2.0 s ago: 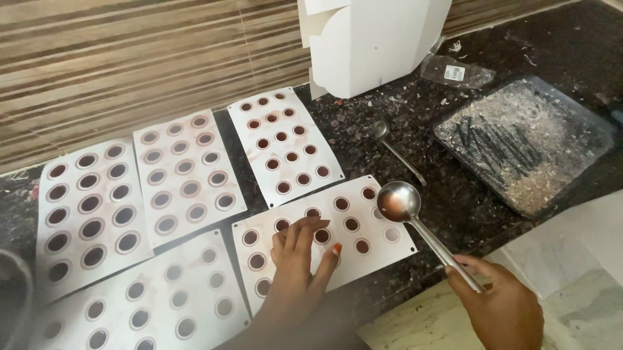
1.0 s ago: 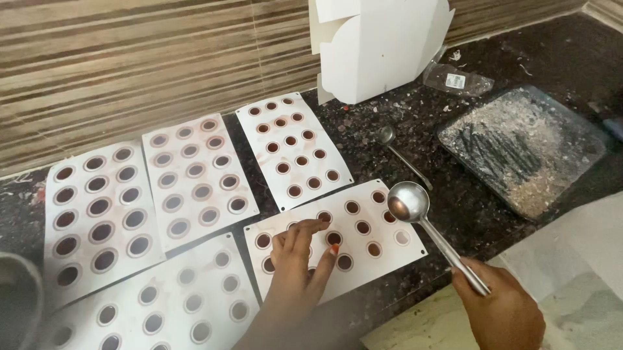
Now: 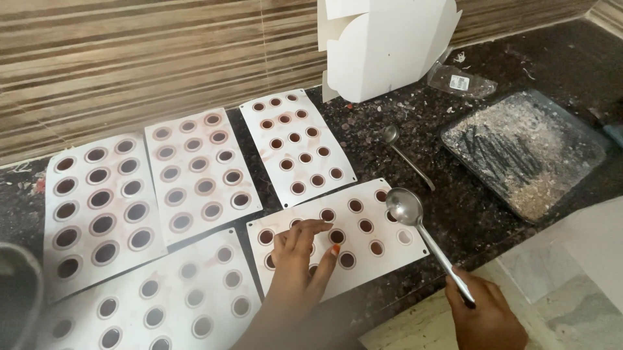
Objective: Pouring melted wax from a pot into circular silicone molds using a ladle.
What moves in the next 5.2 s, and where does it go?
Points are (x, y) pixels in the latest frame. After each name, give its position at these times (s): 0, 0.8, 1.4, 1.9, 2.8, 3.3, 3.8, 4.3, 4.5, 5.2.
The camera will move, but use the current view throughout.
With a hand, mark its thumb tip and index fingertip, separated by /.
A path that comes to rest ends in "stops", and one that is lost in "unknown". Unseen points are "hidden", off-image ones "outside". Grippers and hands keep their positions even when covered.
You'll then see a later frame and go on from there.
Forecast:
long-handled steel ladle: (429, 242) (402, 215) (15, 276) outside outside (40, 311) (42, 311) (39, 309) (42, 311) (45, 308)
left hand: (333, 253)/(328, 227) (267, 254)/(258, 229) outside outside outside outside outside outside outside outside
right hand: (449, 286)/(456, 273) (420, 264)/(430, 247) (45, 289)/(57, 255) outside (0, 326)/(12, 298) (39, 326)/(57, 306) (35, 327)/(55, 308) (34, 325)/(50, 308) (38, 330)/(54, 310) (42, 327)/(59, 301)

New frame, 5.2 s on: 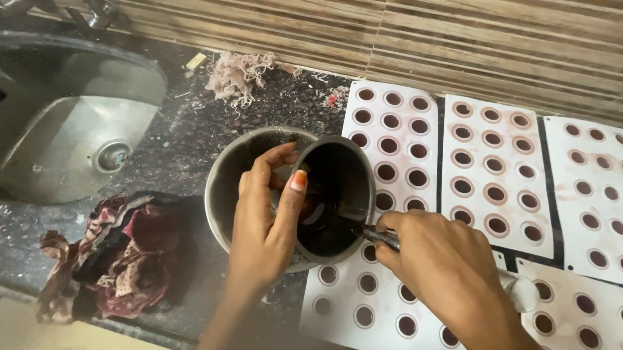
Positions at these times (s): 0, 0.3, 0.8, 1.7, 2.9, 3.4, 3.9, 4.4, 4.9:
long-handled steel ladle: (382, 236) (380, 236) (379, 235) (410, 252) (501, 274) (599, 321) outside outside outside
small steel pot: (322, 199) (322, 200) (321, 198) (296, 188) (279, 167) stops
left hand: (297, 177)/(288, 151) (297, 177)/(288, 153) (297, 178)/(289, 154) (249, 162)/(245, 144) (292, 181)/(247, 149) (464, 286)/(454, 225) (540, 327)/(555, 282) outside outside
right hand: (381, 253)/(390, 235) (382, 253)/(389, 240) (381, 252)/(388, 233) (433, 282)/(435, 257) (556, 345)/(555, 320) outside outside outside outside

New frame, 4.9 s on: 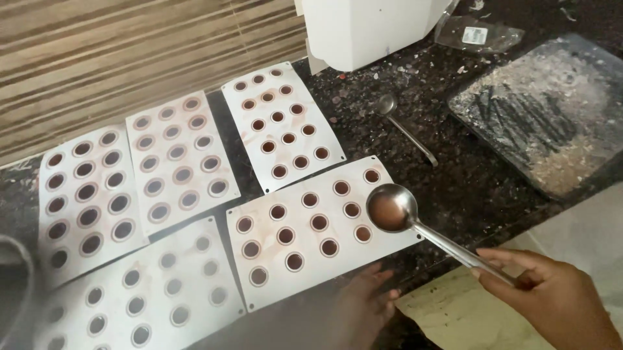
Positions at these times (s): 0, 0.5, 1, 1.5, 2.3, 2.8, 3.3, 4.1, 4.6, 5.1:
long-handled steel ladle: (438, 240) (425, 232) (426, 229) (428, 229) (441, 231) (461, 221) (461, 224) (437, 190) hidden hidden
left hand: (374, 276)/(379, 267) (370, 267)/(378, 258) (365, 266)/(372, 264) (363, 265)/(372, 261) (365, 266)/(377, 264) (398, 255)/(406, 251) (390, 254)/(402, 253) (365, 284)/(378, 280) outside outside
right hand: (486, 285)/(487, 263) (474, 262)/(472, 244) (472, 253)/(471, 236) (475, 258)/(474, 237) (485, 254)/(483, 237) (503, 251)/(504, 232) (507, 265)/(506, 249) (478, 228)/(485, 221) unknown

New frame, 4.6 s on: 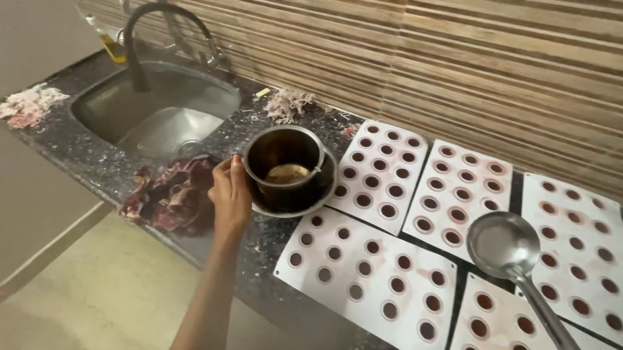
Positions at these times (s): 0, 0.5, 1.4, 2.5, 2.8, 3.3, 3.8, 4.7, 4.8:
long-handled steel ladle: hidden hidden (317, 153) (309, 189) (300, 197) (298, 205) (297, 204) (318, 209) (323, 210)
small steel pot: (284, 165) (298, 157) (292, 172) (295, 172) stops
left hand: (237, 160)/(235, 160) (245, 91)/(261, 107) (271, 105)/(279, 100) (270, 103)/(282, 102) (269, 102)/(283, 102) (270, 101)/(285, 102) (269, 101)/(285, 102) (261, 98)/(286, 102) (261, 98)/(287, 101)

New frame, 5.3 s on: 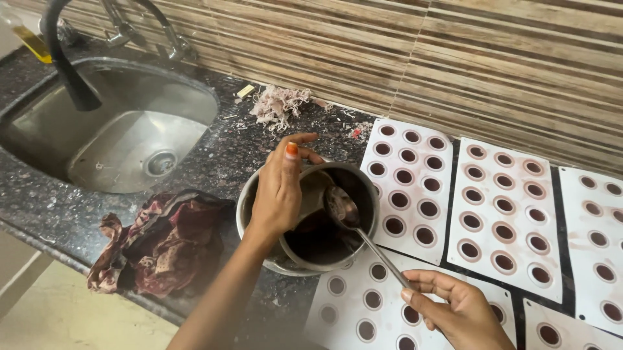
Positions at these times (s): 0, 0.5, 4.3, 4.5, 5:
small steel pot: (321, 215) (324, 215) (330, 228) (324, 224) (305, 207)
left hand: (290, 147)/(313, 137) (294, 148)/(315, 138) (324, 168)/(333, 157) (313, 164)/(325, 155) (253, 144)/(280, 142)
right hand: (403, 293)/(407, 281) (417, 288)/(413, 280) (403, 314)/(404, 305) (395, 311)/(401, 299) (407, 289)/(419, 266)

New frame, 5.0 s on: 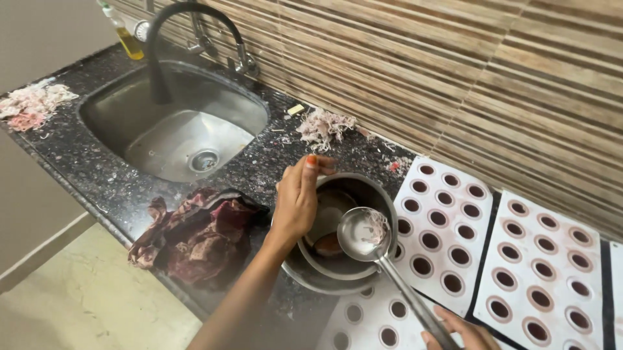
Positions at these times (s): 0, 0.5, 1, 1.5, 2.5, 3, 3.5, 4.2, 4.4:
long-handled steel ladle: (397, 280) (377, 123) (363, 102) (423, 144) (386, 243) (397, 217) (390, 245) (421, 271) (458, 292)
left hand: (311, 159)/(331, 162) (284, 179)/(291, 179) (263, 210)/(274, 201) (284, 187)/(293, 182) (355, 178)/(353, 162) (366, 174)/(366, 167) (377, 168)/(376, 162) (299, 161)/(310, 165) (295, 170)/(300, 176)
right hand: (425, 330)/(441, 309) (401, 147)/(402, 128) (388, 115)/(380, 111) (459, 185)/(460, 168) (410, 273)/(405, 248) (403, 229)/(395, 226) (416, 255)/(399, 243) (469, 309)/(462, 294) (514, 341)/(505, 328)

